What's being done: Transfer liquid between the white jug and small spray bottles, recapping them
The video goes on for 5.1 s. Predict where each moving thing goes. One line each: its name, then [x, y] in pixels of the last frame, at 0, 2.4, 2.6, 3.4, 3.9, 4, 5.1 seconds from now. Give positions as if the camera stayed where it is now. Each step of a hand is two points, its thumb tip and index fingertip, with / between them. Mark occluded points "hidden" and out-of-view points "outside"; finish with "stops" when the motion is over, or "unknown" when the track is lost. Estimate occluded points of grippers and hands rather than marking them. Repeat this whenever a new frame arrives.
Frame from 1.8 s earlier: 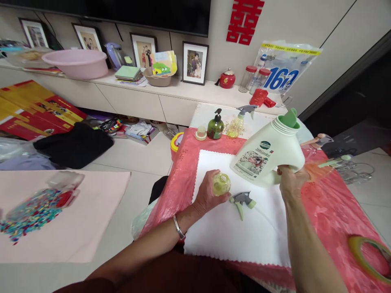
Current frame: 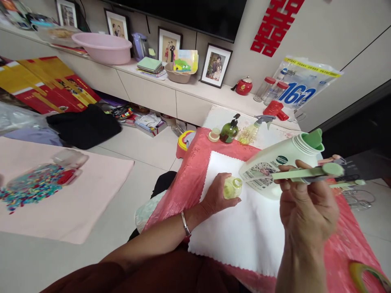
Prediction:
gray and green spray head: [309, 173] hidden hidden [234, 176] [236, 177] stops
left hand: [240, 203]/[231, 175] [220, 133]/[226, 132] [221, 142]/[226, 138] [236, 186]/[232, 178] [235, 188]/[235, 178] [235, 189]/[234, 176] [242, 190]/[235, 178]

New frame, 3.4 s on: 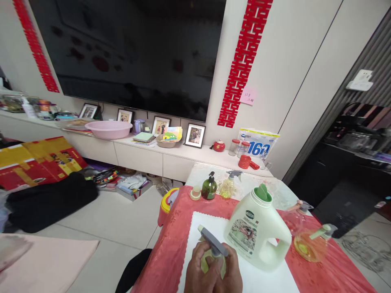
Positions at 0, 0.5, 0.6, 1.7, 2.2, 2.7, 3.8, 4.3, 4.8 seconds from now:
gray and green spray head: [213, 242] [213, 242] [214, 247] [215, 245] [213, 244] [216, 245] [218, 247] stops
left hand: [218, 256]/[215, 245] [217, 259]/[217, 244] [217, 262]/[216, 241] [223, 261]/[216, 245] [217, 261]/[218, 248] [220, 265]/[223, 248] [212, 264]/[215, 244] [214, 261]/[217, 245] [214, 260]/[217, 245]
right hand: [212, 254]/[216, 249] [222, 260]/[218, 242] [219, 260]/[215, 241] [215, 256]/[216, 247] [216, 261]/[217, 247] [224, 260]/[217, 244] [220, 262]/[215, 249] stops

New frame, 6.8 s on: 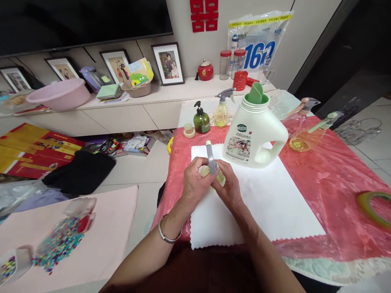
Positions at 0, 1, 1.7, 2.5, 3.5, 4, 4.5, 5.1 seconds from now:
gray and green spray head: [211, 158] [212, 164] [213, 163] [213, 163] [217, 165] stops
left hand: [217, 169]/[213, 165] [215, 172]/[216, 166] [219, 172]/[217, 164] [220, 178]/[213, 165] [218, 174]/[214, 166] [219, 173]/[215, 163] [220, 175]/[211, 165] [214, 172]/[213, 165]

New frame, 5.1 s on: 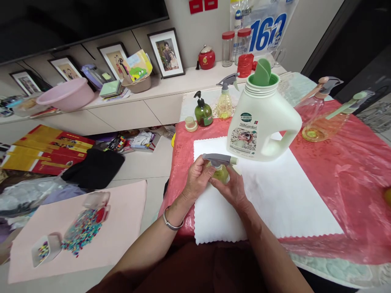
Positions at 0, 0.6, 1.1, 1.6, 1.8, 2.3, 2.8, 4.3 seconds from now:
gray and green spray head: [219, 160] [219, 162] [219, 157] [220, 157] [220, 157] [221, 158] [236, 155] [248, 156]
left hand: [216, 167]/[215, 159] [221, 169]/[217, 160] [224, 173]/[216, 160] [218, 167]/[217, 156] [222, 171]/[218, 157] [221, 167]/[221, 157] [205, 168]/[211, 155] [233, 195]/[221, 162]
right hand: [210, 177]/[216, 164] [212, 177]/[219, 158] [212, 176]/[219, 159] [211, 176]/[217, 161] [213, 175]/[217, 161] [212, 176]/[217, 162] [217, 175]/[223, 160] [232, 169]/[236, 158]

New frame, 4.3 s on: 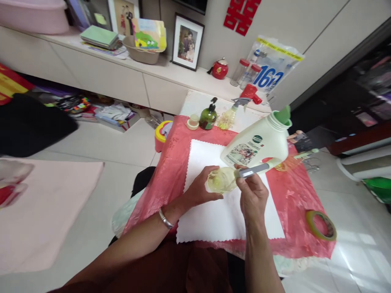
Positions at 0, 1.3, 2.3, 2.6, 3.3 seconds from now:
small yellow spray bottle body: [221, 181] [281, 195] [290, 190] [291, 190] [294, 184]
gray and green spray head: [253, 170] [315, 189] [315, 180] [316, 180] [317, 174]
left hand: [225, 199]/[219, 168] [219, 190]/[222, 176] [218, 188]/[220, 175] stops
right hand: [237, 177]/[239, 169] [295, 191]/[298, 189] [321, 185]/[324, 178] [315, 180]/[315, 178] [324, 176]/[319, 172]

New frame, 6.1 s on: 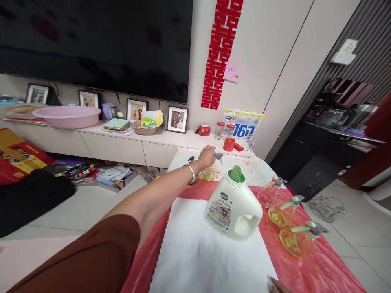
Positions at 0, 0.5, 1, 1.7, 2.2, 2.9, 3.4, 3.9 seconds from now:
ribbed yellow spray bottle with gray trigger: [209, 168] [209, 164] [203, 191] [188, 273] [190, 263] [188, 265] [188, 271] [188, 265]

